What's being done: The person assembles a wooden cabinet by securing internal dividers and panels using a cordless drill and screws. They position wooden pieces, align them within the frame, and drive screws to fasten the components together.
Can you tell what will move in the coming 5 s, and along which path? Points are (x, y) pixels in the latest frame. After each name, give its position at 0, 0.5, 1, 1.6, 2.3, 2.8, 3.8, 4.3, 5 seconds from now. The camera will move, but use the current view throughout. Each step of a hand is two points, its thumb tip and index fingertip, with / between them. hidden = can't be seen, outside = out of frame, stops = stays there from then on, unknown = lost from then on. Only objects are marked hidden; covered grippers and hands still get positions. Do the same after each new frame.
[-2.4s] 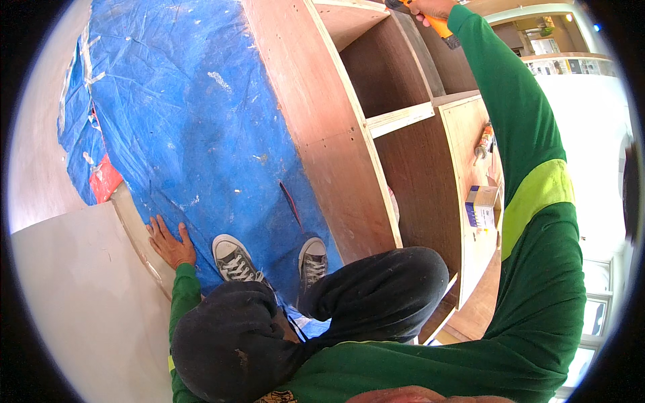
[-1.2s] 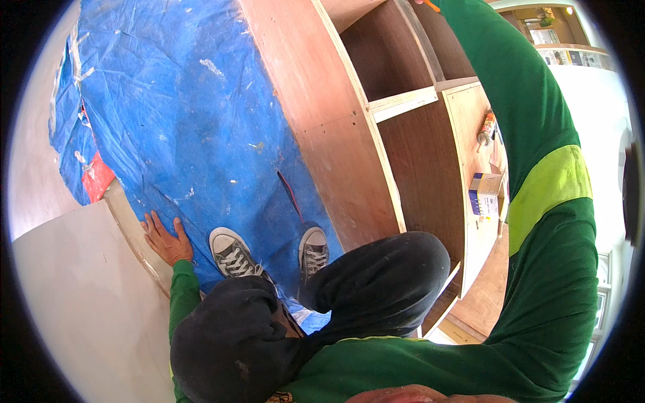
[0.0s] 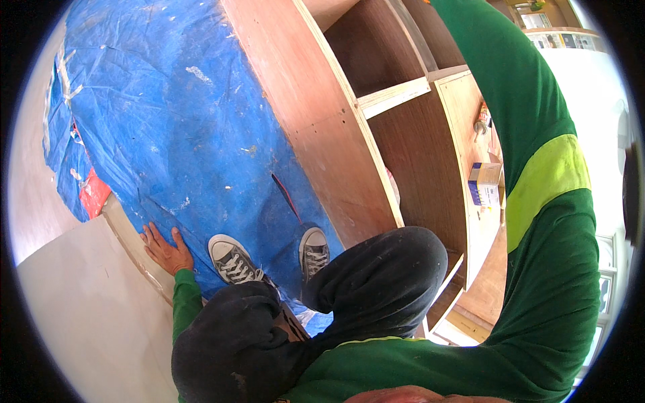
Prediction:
orange cordless drill: (427, 2) hidden hidden outside (580, 342) (485, 338) (487, 369) (505, 383) (484, 348)
orange-collared drill bit: hidden hidden hidden hidden hidden (500, 308) (518, 337) (516, 330) (510, 315)
right hand: outside outside outside outside (572, 324)/(580, 316) (477, 337)/(482, 333) (482, 361)/(486, 356) (504, 370)/(512, 363) (473, 355)/(473, 342)

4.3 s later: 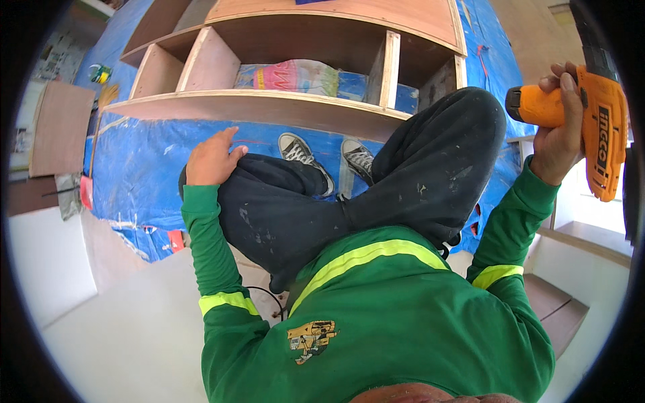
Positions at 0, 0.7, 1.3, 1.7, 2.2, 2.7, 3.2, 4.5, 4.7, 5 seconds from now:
orange cordless drill: (597, 116) (443, 72) (367, 111) (391, 112) (380, 126) (377, 126) (415, 118) (430, 121) stops
orange-collared drill bit: (474, 8) (331, 11) hidden hidden hidden hidden (375, 36) outside stops
dark screwdriver bit: outside outside outside outside outside outside outside (352, 8) (357, 24) (368, 49)
left hand: (243, 148)/(233, 130) (262, 83)/(282, 66) (309, 62)/(321, 74) (341, 54)/(353, 67) (345, 50)/(356, 66) (345, 34)/(361, 53) (386, 3)/(391, 17) (351, 12)/(351, 8) (357, 30)/(362, 24) (358, 31)/(372, 37)
right hand: (562, 85)/(566, 66) (404, 93)/(402, 80) (355, 125)/(354, 106) (377, 117)/(380, 102) (368, 138)/(371, 113) (359, 133)/(366, 105) (386, 119)/(388, 110) (401, 120)/(403, 112) (401, 123)/(403, 113) (395, 126)/(397, 114)

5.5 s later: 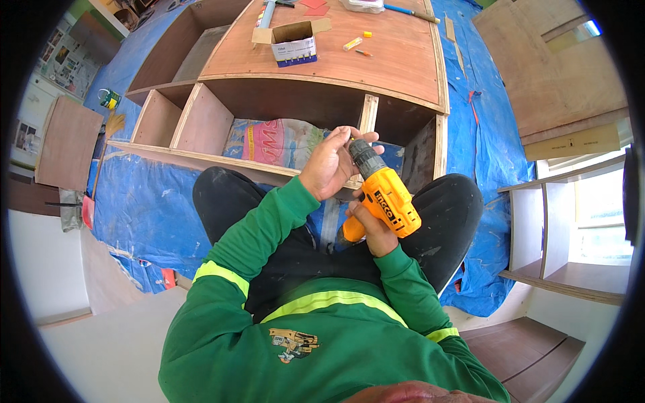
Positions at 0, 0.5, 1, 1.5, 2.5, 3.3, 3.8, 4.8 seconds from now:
orange cordless drill: (385, 196) (373, 195) (357, 212) (359, 213) (359, 218) (361, 226) (360, 225) (353, 226)
left hand: (344, 125)/(357, 131) (328, 126)/(340, 138) (336, 126)/(343, 143) (336, 125)/(345, 145) (334, 125)/(347, 145) (331, 124)/(353, 148) (335, 124)/(353, 145) (379, 169)/(365, 164)
right hand: (353, 205)/(356, 194) (350, 206)/(359, 192) (345, 209)/(351, 196) (345, 209)/(353, 202) (347, 208)/(352, 200) (345, 215)/(356, 191) (343, 213)/(353, 195) (352, 210)/(362, 189)

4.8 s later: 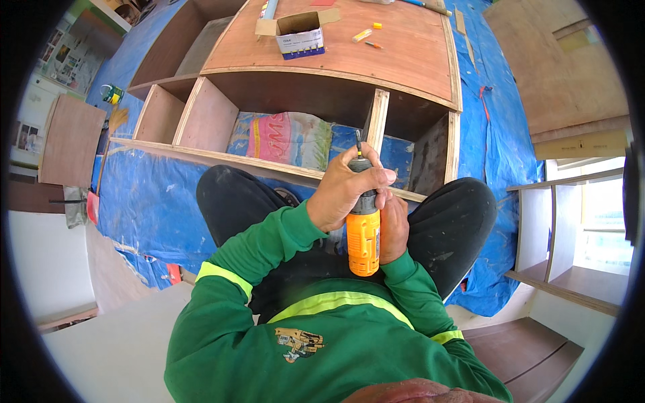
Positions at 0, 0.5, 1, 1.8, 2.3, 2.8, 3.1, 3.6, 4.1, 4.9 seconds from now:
orange cordless drill: (363, 231) (360, 231) (368, 222) (377, 218) (373, 217) (369, 210) (354, 218) (357, 220) (360, 220) (362, 202)
dark screwdriver bit: (359, 143) (354, 144) (368, 140) (370, 138) (365, 137) (354, 140) (333, 149) (336, 149) (339, 148) (353, 134)
small black screw: hidden hidden hidden hidden hidden (284, 109) (310, 141) (333, 137) (335, 136) (353, 126)
left hand: (392, 175)/(377, 169) (390, 174)/(374, 168) (369, 99)/(374, 104) (285, 34)/(287, 35) (282, 13)/(285, 11) (295, 105)/(299, 103) (305, 128)/(311, 130) (327, 132)/(339, 135) (327, 130)/(338, 131) (346, 116)/(356, 119)
right hand: (361, 212)/(373, 192) (365, 212)/(371, 203) (359, 209)/(369, 200) (361, 210)/(365, 196) (377, 197)/(364, 193) (352, 210)/(356, 193) (347, 214)/(347, 203) (347, 221)/(353, 204) (349, 220)/(355, 203) (370, 202)/(376, 186)

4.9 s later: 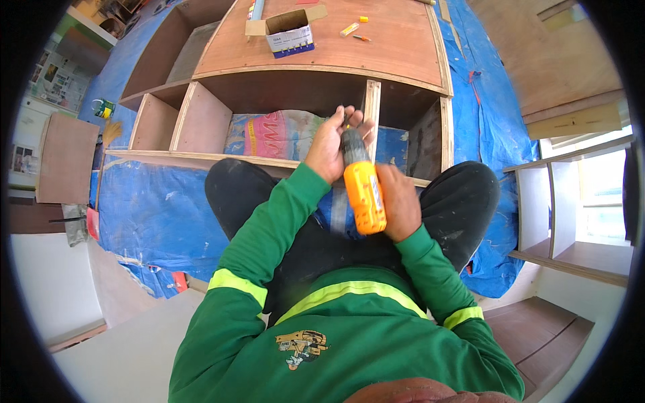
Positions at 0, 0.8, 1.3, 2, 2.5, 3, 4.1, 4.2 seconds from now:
orange cordless drill: (363, 189) (410, 129) (405, 116) (391, 109) (391, 112) stops
dark screwdriver bit: (348, 124) hidden hidden hidden (378, 86) stops
left hand: (340, 107)/(350, 109) (385, 95)/(393, 88) (382, 89)/(388, 85) (404, 102)/(401, 108) (412, 114)/(391, 112) (415, 113)/(384, 109) (415, 112)/(389, 114) (415, 111)/(389, 113)
right hand: (370, 188)/(375, 172) (419, 131)/(423, 120) (411, 125)/(418, 115) (399, 130)/(408, 119) (399, 135)/(411, 125) stops

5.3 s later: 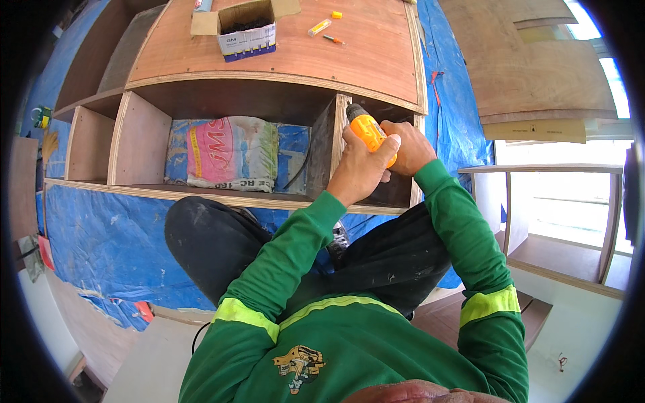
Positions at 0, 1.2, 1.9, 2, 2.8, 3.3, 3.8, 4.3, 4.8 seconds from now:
orange cordless drill: (369, 132) (410, 106) (445, 89) (445, 86) (455, 93) (461, 94) (488, 122) (508, 166) (473, 119)
left hand: (397, 136)/(362, 131) (330, 128)/(328, 107) (337, 116)/(334, 89) (338, 116)/(339, 92) (328, 98)/(308, 89) (335, 99)/(313, 89) (231, 19)/(228, 16) (230, 12)/(231, 7) (249, 19)/(251, 19)
right hand: (376, 151)/(385, 139) (408, 122)/(414, 115) (434, 105)/(439, 97) (434, 103)/(440, 95) (447, 102)/(451, 95) (444, 100)/(451, 92) (466, 99)/(471, 92) (487, 130)/(488, 122) (442, 103)/(446, 90)

